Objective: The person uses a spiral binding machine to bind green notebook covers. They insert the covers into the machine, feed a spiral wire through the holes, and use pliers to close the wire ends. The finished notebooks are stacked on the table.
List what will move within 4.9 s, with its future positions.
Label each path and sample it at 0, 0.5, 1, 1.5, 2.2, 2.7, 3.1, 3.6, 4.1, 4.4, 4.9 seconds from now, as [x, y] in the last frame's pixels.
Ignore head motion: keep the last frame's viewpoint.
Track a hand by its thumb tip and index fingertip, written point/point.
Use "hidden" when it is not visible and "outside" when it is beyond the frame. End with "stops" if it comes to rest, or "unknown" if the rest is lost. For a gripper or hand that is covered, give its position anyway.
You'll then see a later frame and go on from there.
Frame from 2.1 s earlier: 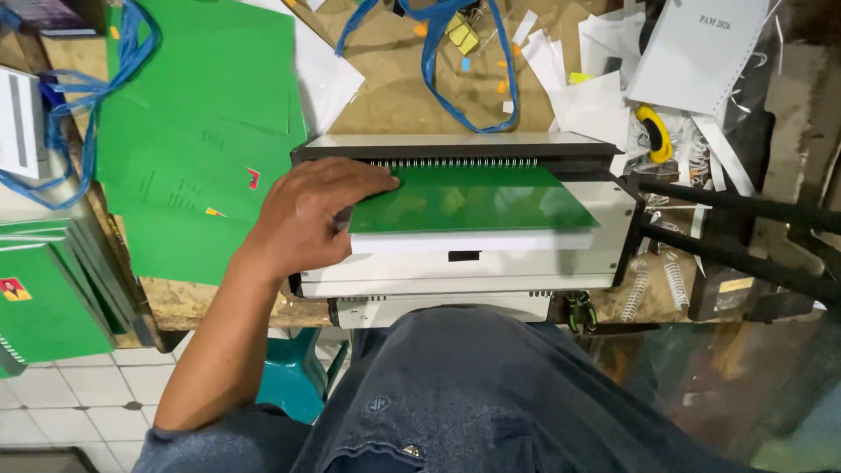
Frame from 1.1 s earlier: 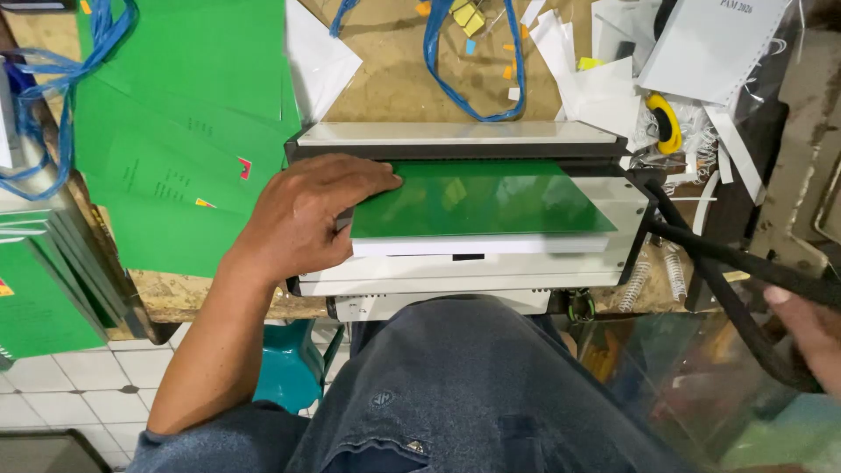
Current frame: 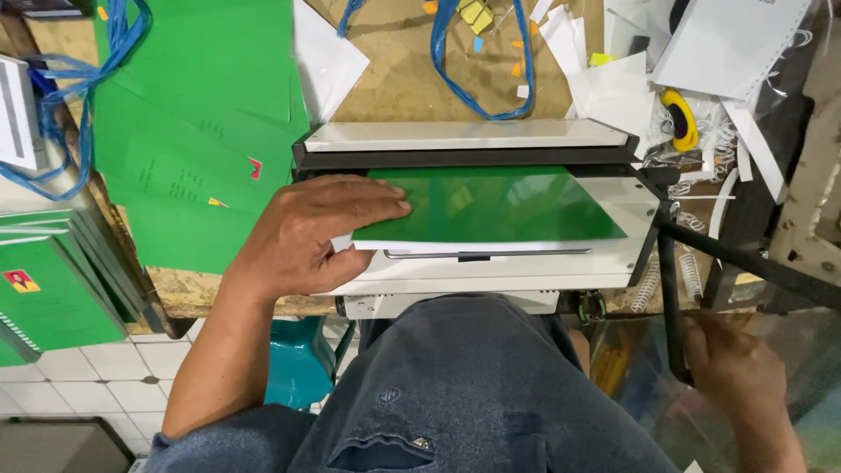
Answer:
green wire-bound notebook: [482, 209] [469, 311] outside [534, 448] outside [448, 429] outside outside outside outside outside
green cover sheets: [181, 233] [181, 233] [181, 233] [181, 233] [181, 233] [181, 233] [181, 233] [181, 233] [181, 233] [181, 233] [118, 214]
black wire-closing lever: [670, 292] [669, 287] outside outside hidden hidden hidden hidden hidden hidden hidden
left hand: [368, 252]/[400, 211] [366, 245]/[402, 202] [477, 287]/[492, 258] [514, 415]/[554, 395] [492, 419]/[488, 362] [327, 345]/[263, 336] [276, 366]/[293, 343] [181, 301]/[188, 284] outside outside [216, 223]/[187, 184]
right hand: [693, 325]/[695, 321] [694, 324]/[692, 313] outside/[708, 319] [591, 312]/[565, 280] [537, 343]/[547, 294] [505, 356]/[506, 317] [396, 383]/[399, 348] [204, 338]/[210, 308] [10, 381]/[10, 353] outside outside

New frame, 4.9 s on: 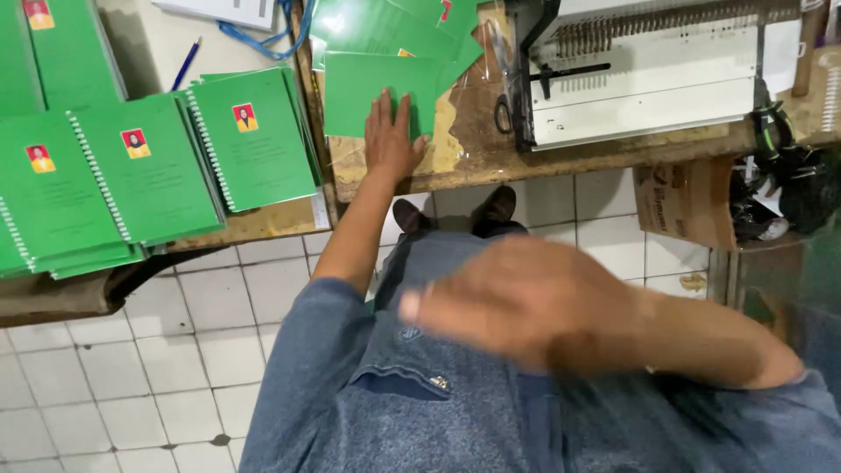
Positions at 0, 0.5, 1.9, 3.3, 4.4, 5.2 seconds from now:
green cover sheets: [378, 95] [442, 193] [548, 92] [553, 102] [557, 119] [572, 108]
left hand: [417, 142]/[399, 99] [450, 183]/[450, 159] [457, 80]/[470, 48] [469, 99]/[482, 64] [493, 118]/[508, 85] [534, 108]/[532, 91]
right hand: [453, 311]/[425, 297] [476, 200]/[480, 201] [631, 121]/[653, 87] [643, 125]/[678, 96] [658, 145]/[689, 117] [648, 121]/[644, 114]

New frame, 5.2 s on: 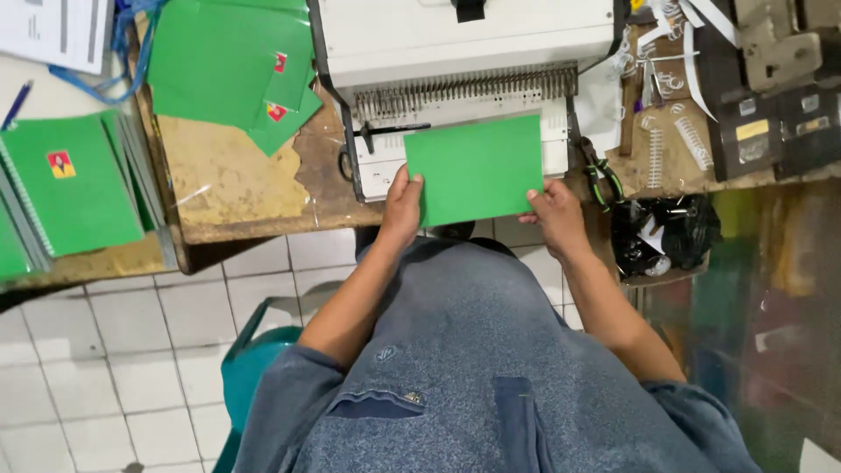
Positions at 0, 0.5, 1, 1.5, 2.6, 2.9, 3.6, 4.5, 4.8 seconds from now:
green cover sheets: [474, 169] [497, 148] [547, 182] [524, 166] [505, 152] stops
left hand: [418, 178]/[420, 159] [493, 186]/[485, 144] [525, 189]/[519, 146] [497, 224]/[487, 187] [506, 176]/[512, 159] stops
right hand: [534, 193]/[533, 185] [548, 167]/[547, 162] [600, 200]/[599, 193] [580, 185]/[580, 177] [557, 153]/[555, 150] stops

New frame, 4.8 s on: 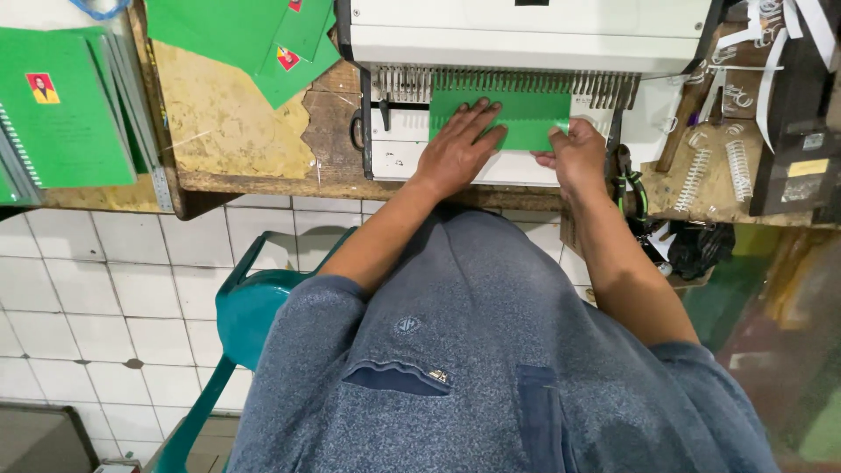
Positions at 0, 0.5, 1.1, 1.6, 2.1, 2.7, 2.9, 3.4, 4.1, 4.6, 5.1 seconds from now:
green cover sheets: [499, 117] [501, 115] [499, 107] [502, 105] [511, 120] [535, 316] [549, 322] [677, 275] [479, 272] [478, 279] [481, 285]
stack of punched white pages: hidden hidden hidden hidden hidden hidden hidden hidden [787, 305] [821, 312] outside
black hole-punch lever: hidden hidden [711, 160] outside [769, 145] [601, 142] stops
left hand: [496, 147]/[504, 128] [500, 144]/[509, 128] [498, 141]/[504, 122] [494, 143]/[505, 121] [507, 157]/[518, 143] [527, 292]/[557, 273] [528, 292]/[537, 284] [620, 235]/[630, 222] [435, 256]/[440, 248] [437, 261]/[439, 256] [438, 269]/[442, 261]
right hand: [558, 126]/[557, 123] [840, 117]/[795, 112] [725, 266]/[716, 273] outside unknown

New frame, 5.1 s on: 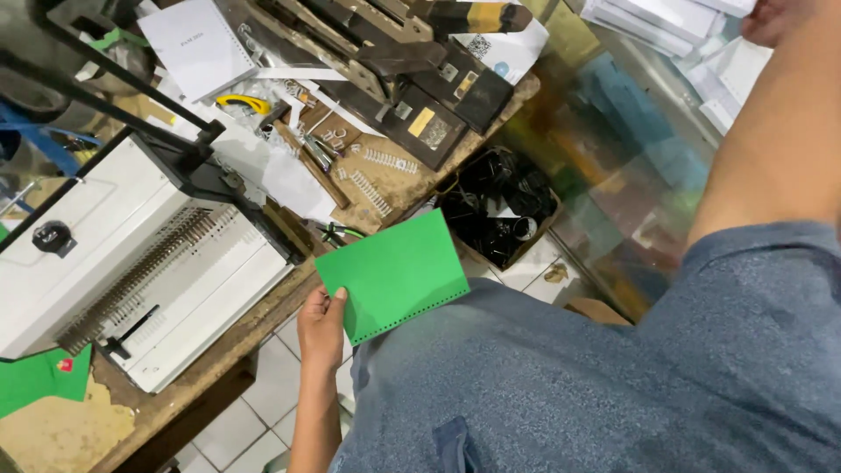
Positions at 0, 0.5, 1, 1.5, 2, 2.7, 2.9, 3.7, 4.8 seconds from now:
green cover sheets: [393, 276] [399, 269] [386, 450] outside outside outside outside [190, 411] [244, 397]
stack of punched white pages: [745, 22] outside [537, 220] [384, 375] [22, 263] [37, 251] [114, 266] hidden hidden
white binding wire coil: [371, 193] [371, 193] [371, 193] [371, 193] [371, 193] [371, 193] [371, 193] [371, 193] [348, 328]
left hand: [340, 295]/[342, 284] [332, 275]/[333, 262] [325, 304]/[318, 284] [262, 396]/[254, 376] outside [6, 385]/outside [101, 393]/[85, 373] [287, 366]/[264, 363] [336, 357]/[324, 340]

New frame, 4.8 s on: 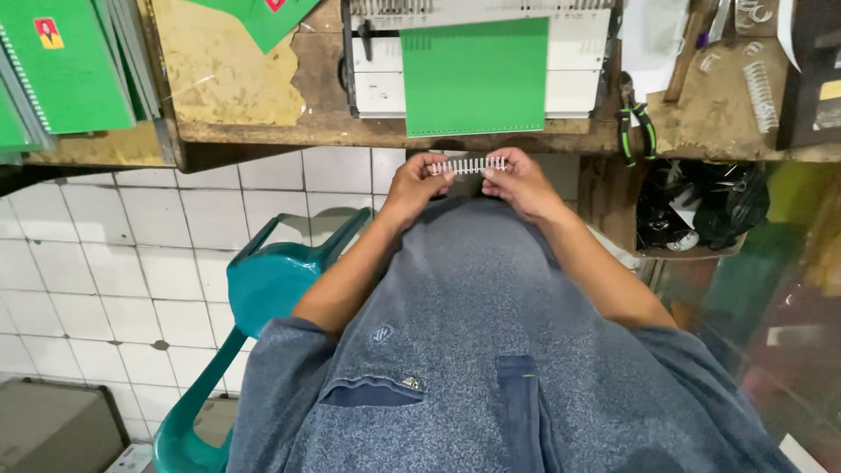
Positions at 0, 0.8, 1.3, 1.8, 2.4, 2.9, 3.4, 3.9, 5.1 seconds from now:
white binding wire coil: [468, 166] [448, 159] [451, 161] [453, 160] [447, 158] [444, 156] [445, 154] stops
left hand: [451, 175]/[443, 160] [442, 161]/[433, 145] [442, 164]/[434, 148] [442, 162]/[435, 147] [437, 155]/[432, 143] [435, 149]/[422, 134] [438, 148]/[428, 137] [441, 148]/[437, 142] [451, 150]/[447, 141]
right hand: [487, 171]/[489, 155] [479, 155]/[483, 150] [483, 154]/[483, 150] [486, 155]/[484, 147] [484, 149]/[479, 148] [480, 143]/[477, 143] stops

